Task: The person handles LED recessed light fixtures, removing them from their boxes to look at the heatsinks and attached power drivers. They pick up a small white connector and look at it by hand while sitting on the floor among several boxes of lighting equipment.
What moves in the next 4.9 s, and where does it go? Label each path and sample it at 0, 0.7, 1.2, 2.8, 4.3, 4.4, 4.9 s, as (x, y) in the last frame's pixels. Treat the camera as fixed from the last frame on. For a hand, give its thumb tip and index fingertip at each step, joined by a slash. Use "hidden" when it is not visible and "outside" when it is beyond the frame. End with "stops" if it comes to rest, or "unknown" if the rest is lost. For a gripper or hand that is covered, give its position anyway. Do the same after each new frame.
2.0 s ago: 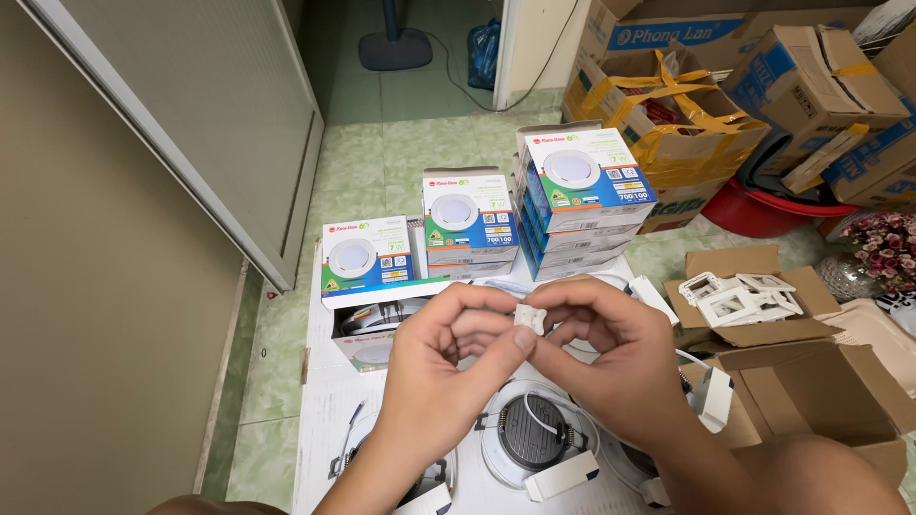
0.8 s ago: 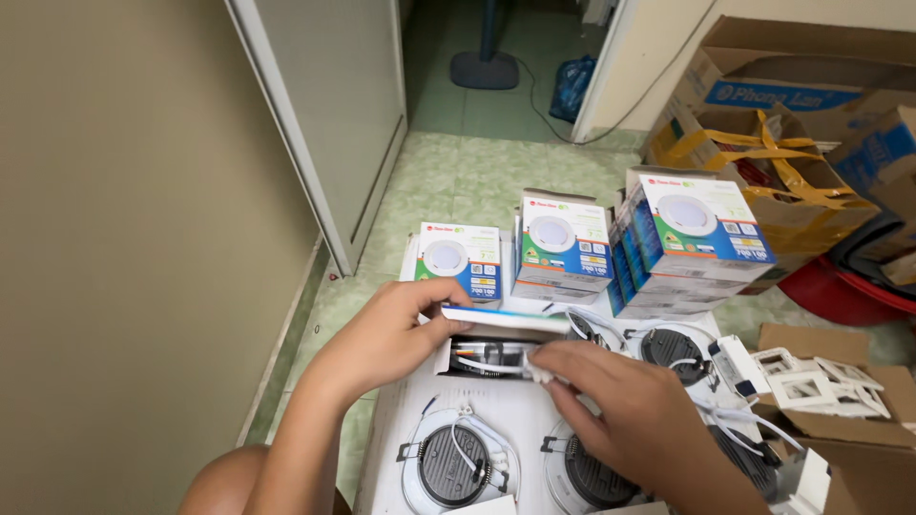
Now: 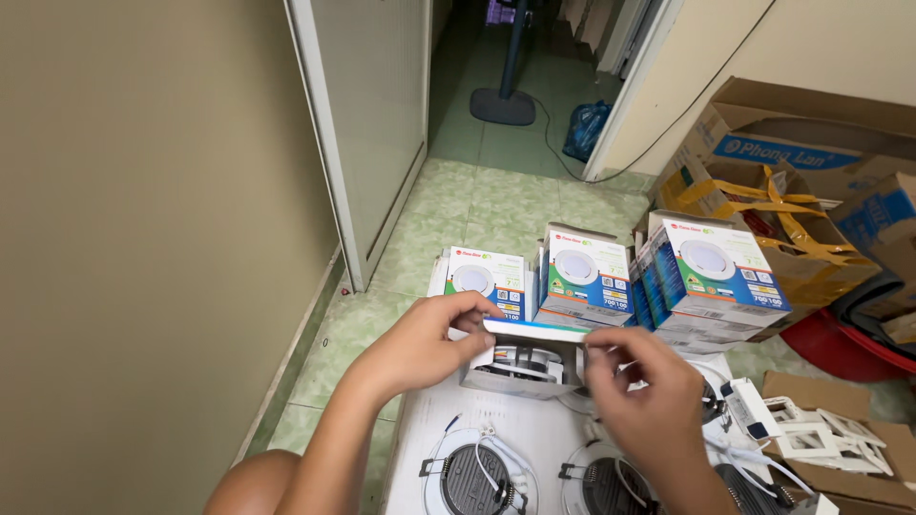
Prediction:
white, blue and green LED downlight box: (524, 359) (520, 362) (520, 360) (516, 357) (489, 267) stops
left hand: (487, 337)/(501, 325) (503, 358)/(496, 355) (497, 348)/(491, 349) (511, 386)/(503, 330) (467, 246)/(446, 248) stops
right hand: (598, 356)/(584, 350) (567, 369)/(562, 361) (567, 365)/(563, 356) (545, 375)/(534, 350) unknown

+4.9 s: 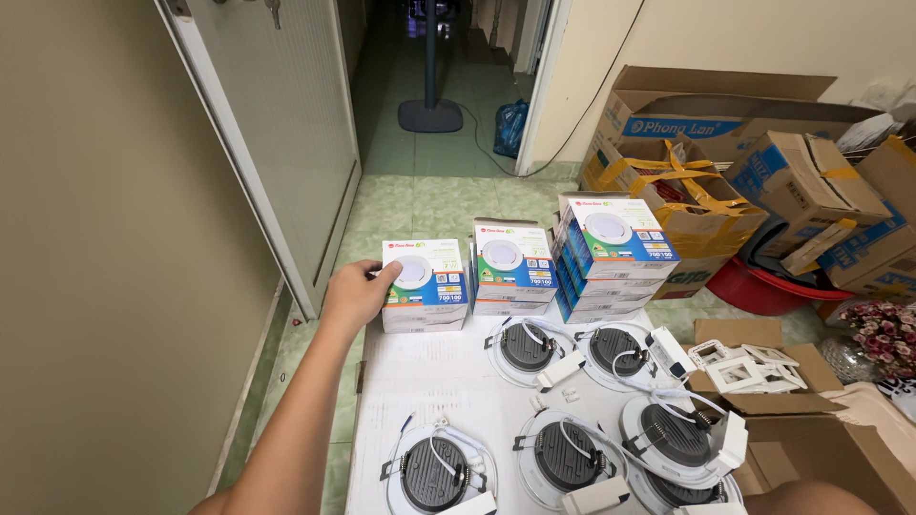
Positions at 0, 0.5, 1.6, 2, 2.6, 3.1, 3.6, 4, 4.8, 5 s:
round white LED downlight with gray heatsink: (437, 472) (437, 472) (437, 472) (437, 472) (437, 472) (434, 478) (437, 475) (420, 460) (544, 294) (558, 280)
white LED driver with dark blue ends: (469, 506) (469, 506) (469, 506) (469, 506) (469, 506) outside hidden hidden (552, 383) (568, 351)
left hand: (398, 264)/(382, 268) (402, 330)/(399, 326) (437, 432)/(453, 436) (436, 436)/(454, 431) (455, 405)/(473, 380) (403, 477)/(435, 447) outside/(432, 446) (436, 493)/(409, 444) (528, 277)/(500, 272) (529, 293)/(514, 269)

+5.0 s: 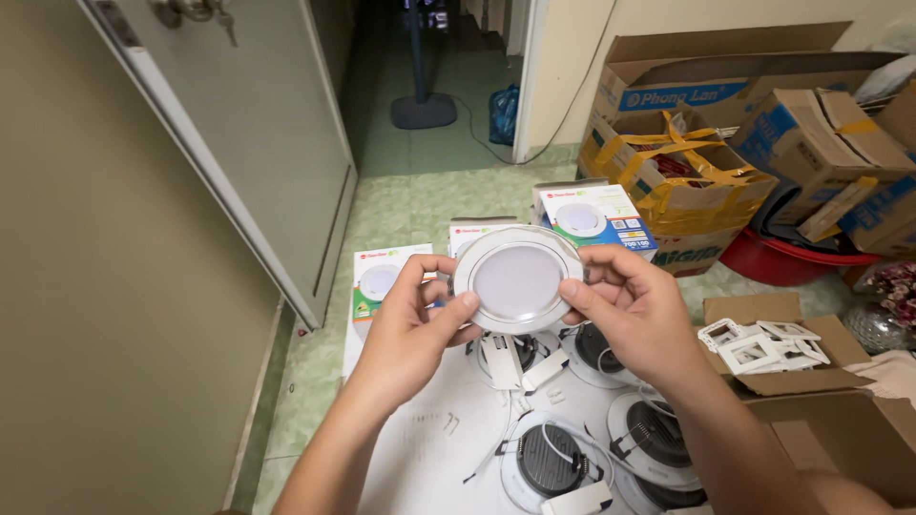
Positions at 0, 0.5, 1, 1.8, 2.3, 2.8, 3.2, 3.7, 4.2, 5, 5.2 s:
round white LED downlight with gray heatsink: (517, 279) (533, 298) (537, 294) (537, 300) (541, 311) (535, 299) (531, 299) (535, 298) (542, 307) (551, 316) (551, 328)
left hand: (471, 300)/(461, 274) (482, 311)/(483, 290) (486, 314)/(483, 283) (478, 314)/(483, 302) (485, 325)/(475, 295) (491, 331)/(470, 287) (490, 325)/(454, 292) (496, 330)/(465, 305) (493, 337)/(470, 281) (511, 340)/(502, 296) (515, 346)/(514, 303)
right hand: (569, 289)/(570, 256) (581, 316)/(584, 275) (588, 317)/(596, 276) (594, 326)/(593, 291) (591, 319)/(591, 283) (577, 316)/(572, 291) (584, 308)/(578, 324) (593, 306)/(589, 327) (591, 321)/(591, 285) (554, 335)/(555, 289) (536, 350)/(533, 310)

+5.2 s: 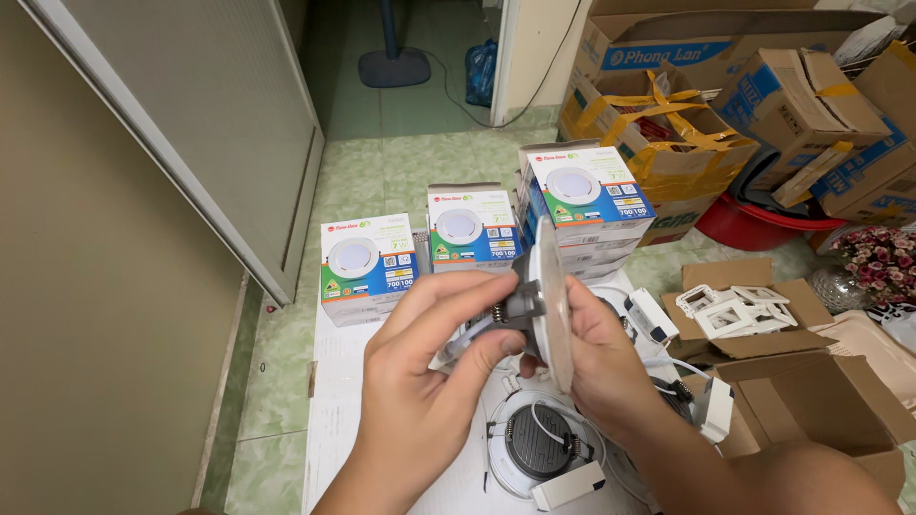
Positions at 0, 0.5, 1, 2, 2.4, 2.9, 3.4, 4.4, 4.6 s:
round white LED downlight with gray heatsink: (545, 303) (553, 310) (554, 284) (536, 324) (553, 293) (529, 278) (521, 278) (526, 259) (528, 262)
left hand: (513, 330)/(511, 280) (515, 333)/(516, 286) (485, 308)/(475, 265) (531, 335)/(509, 274) (492, 315)/(465, 257) (469, 298)/(458, 259) (479, 304)/(449, 294) (480, 309)/(459, 247) (481, 312)/(459, 248)
right hand: (528, 327)/(524, 284) (529, 328)/(530, 278) (600, 303)/(608, 256) (584, 345)/(587, 307) (631, 310)/(625, 262) (580, 318)/(588, 245) (579, 299)/(577, 295) (577, 310)/(587, 254) (579, 310)/(587, 252)

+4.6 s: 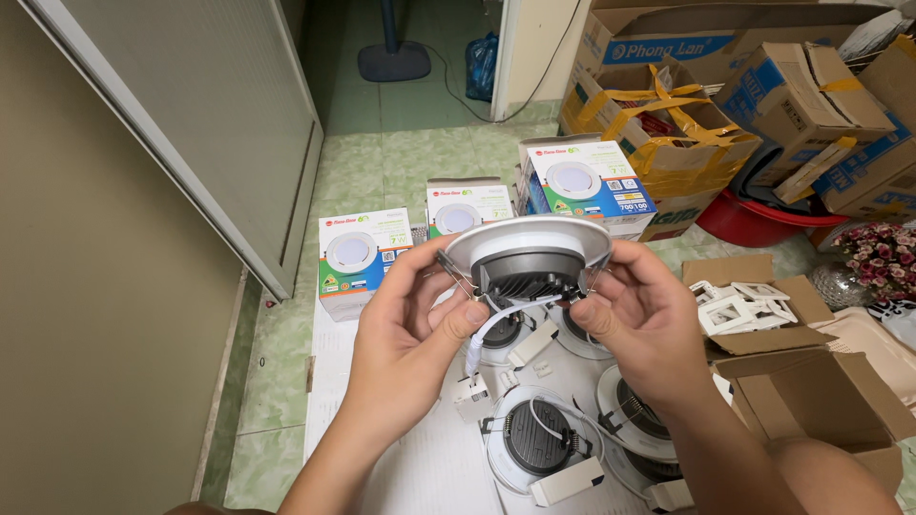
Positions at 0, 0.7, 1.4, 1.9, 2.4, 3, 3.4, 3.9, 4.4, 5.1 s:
round white LED downlight with gray heatsink: (527, 257) (518, 277) (523, 282) (525, 266) (523, 268) (523, 259) (513, 258) (514, 280) (518, 289) (507, 259)
white LED driver with dark blue ends: (474, 396) (469, 411) (472, 413) (481, 396) (470, 383) (482, 372) (489, 377) (547, 409) (547, 421) (484, 376)
left hand: (478, 308)/(457, 243) (464, 290)/(438, 261) (458, 299)/(462, 265) (455, 290)/(466, 275) (453, 293)/(459, 274) (455, 287)/(446, 243) (472, 296)/(480, 275) (547, 360)/(509, 283) (560, 366)/(530, 292) (458, 290)/(453, 282)
right hand: (577, 306)/(586, 248) (574, 295)/(584, 232) (590, 271)/(566, 264) (611, 258)/(578, 281) (608, 262)/(577, 269) (577, 288)/(567, 307) (568, 291)/(556, 299) (542, 316)/(525, 316) (530, 335)/(510, 320) (561, 295)/(545, 292)

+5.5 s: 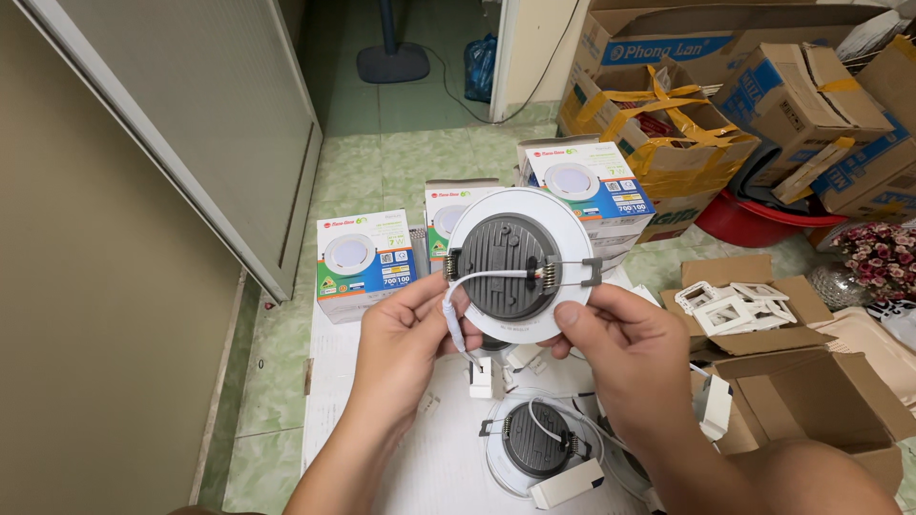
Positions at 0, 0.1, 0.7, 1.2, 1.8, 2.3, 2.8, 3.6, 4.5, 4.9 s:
round white LED downlight with gray heatsink: (517, 266) (520, 270) (497, 330) (566, 273) (533, 272) (314, 445) stops
white LED driver with dark blue ends: (482, 378) (487, 383) (487, 399) (487, 414) (466, 405) (421, 394) (422, 400) (426, 382) (434, 393) (451, 392)
left hand: (463, 302)/(473, 294) (470, 300)/(479, 301) (498, 348)/(498, 341) (498, 332)/(502, 347) (499, 387)/(508, 355) (396, 324)/(446, 332) (391, 326)/(453, 340) (396, 340)/(445, 326) (411, 352)/(455, 336) (422, 359)/(465, 340)
right hand: (564, 312)/(560, 314) (561, 322)/(563, 330) (482, 419)/(511, 375) (615, 317)/(627, 298) (566, 313)/(582, 271) (396, 469)/(408, 431) (419, 417)/(426, 384) (468, 480)/(450, 447) (414, 457)/(453, 417) (443, 433)/(463, 413)

